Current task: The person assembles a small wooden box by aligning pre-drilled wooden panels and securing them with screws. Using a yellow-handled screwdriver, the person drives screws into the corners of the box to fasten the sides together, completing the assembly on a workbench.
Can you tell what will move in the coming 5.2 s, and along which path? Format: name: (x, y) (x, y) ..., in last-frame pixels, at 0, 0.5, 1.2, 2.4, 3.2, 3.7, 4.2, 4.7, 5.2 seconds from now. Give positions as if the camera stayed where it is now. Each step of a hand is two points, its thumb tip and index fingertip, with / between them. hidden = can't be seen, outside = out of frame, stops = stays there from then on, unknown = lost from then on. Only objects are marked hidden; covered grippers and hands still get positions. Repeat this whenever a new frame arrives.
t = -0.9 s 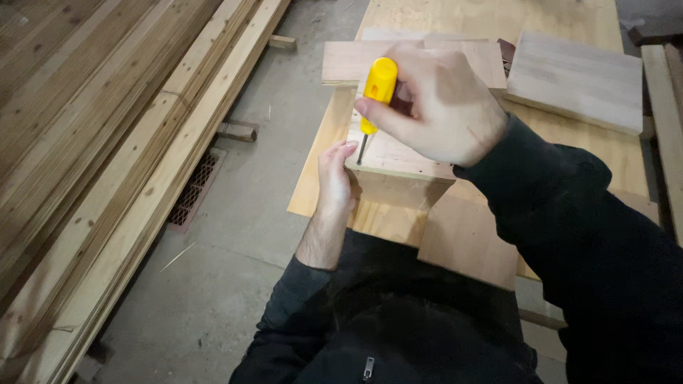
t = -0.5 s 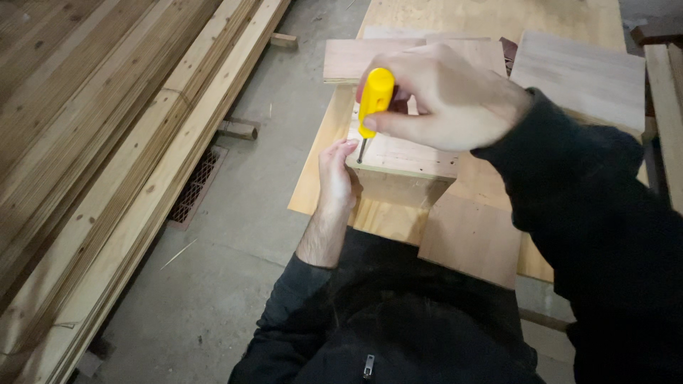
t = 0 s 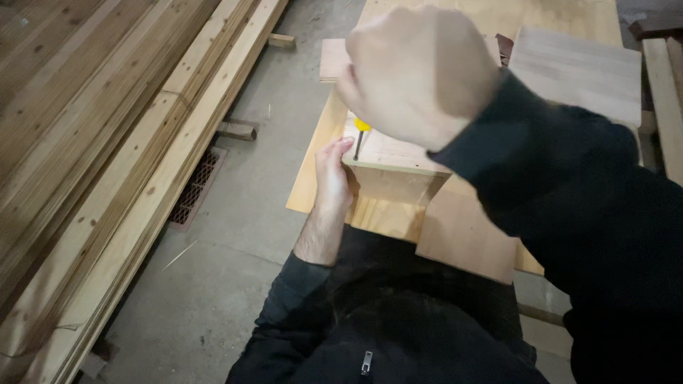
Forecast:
yellow-handled screwdriver: (364, 121) (362, 121) (364, 119) (357, 117) (360, 107) (368, 127) (357, 120) (351, 106) (359, 118)
pale pre-drilled wooden panel: (397, 147) (399, 139) (394, 142) (394, 143) (396, 131) (391, 145) stops
right hand: (349, 63)/(399, 92) (336, 108)/(368, 93) (334, 85)/(379, 94) (318, 99)/(386, 97) (360, 101)/(379, 81) (347, 103)/(400, 102) (319, 76)/(378, 89) (318, 115)/(371, 90) (319, 98)/(374, 76)

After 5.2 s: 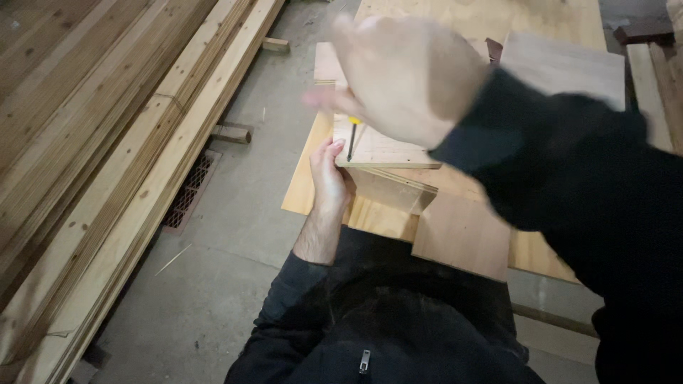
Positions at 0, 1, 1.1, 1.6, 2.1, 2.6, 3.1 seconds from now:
yellow-handled screwdriver: (354, 118) (354, 118) (351, 107) (357, 109) (331, 86) (271, 135) (271, 135)
pale pre-drilled wooden panel: (384, 144) (388, 137) (388, 135) (387, 128) (373, 145) (392, 112) (384, 105)
plywood box side panel: (387, 192) (389, 191) (389, 191) (388, 191) (389, 191) (396, 191) (403, 191)
small dark screw: (349, 159) (350, 158) (350, 157) (350, 158) (350, 157) (362, 153) (370, 151)
left hand: (343, 145)/(351, 133) (344, 144)/(351, 131) (344, 143)/(352, 125) (345, 145)/(353, 128) (344, 146)/(352, 136) (327, 138)/(357, 132) (357, 138)/(361, 141)
right hand: (315, 98)/(369, 76) (349, 102)/(357, 82) (352, 106)/(338, 88) (334, 83)/(369, 78) (319, 90)/(357, 80) (357, 126)/(357, 115) (392, 151)/(404, 115)

